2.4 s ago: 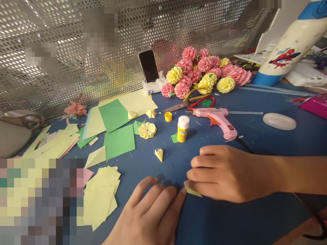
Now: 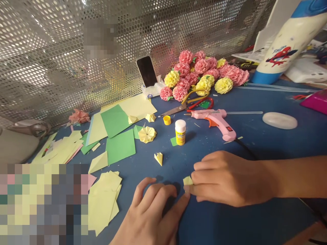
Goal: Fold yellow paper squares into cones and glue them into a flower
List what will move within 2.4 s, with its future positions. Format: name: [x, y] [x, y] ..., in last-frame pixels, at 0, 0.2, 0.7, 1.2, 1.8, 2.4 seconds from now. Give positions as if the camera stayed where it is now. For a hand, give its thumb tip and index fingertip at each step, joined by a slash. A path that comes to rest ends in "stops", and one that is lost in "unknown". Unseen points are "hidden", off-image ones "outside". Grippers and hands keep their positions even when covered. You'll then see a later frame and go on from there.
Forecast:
small folded yellow paper cone: [188, 182] [187, 183] [178, 169] [168, 159] stops
left hand: [173, 210]/[190, 195] [176, 211]/[189, 196] [182, 218]/[183, 183] [181, 211]/[181, 169] [111, 197]/[113, 183] [104, 189]/[100, 191]
right hand: [197, 196]/[199, 192] [201, 189]/[210, 195] [200, 179]/[199, 182] [199, 184]/[200, 185] [205, 198]/[203, 193] [203, 196]/[203, 192]

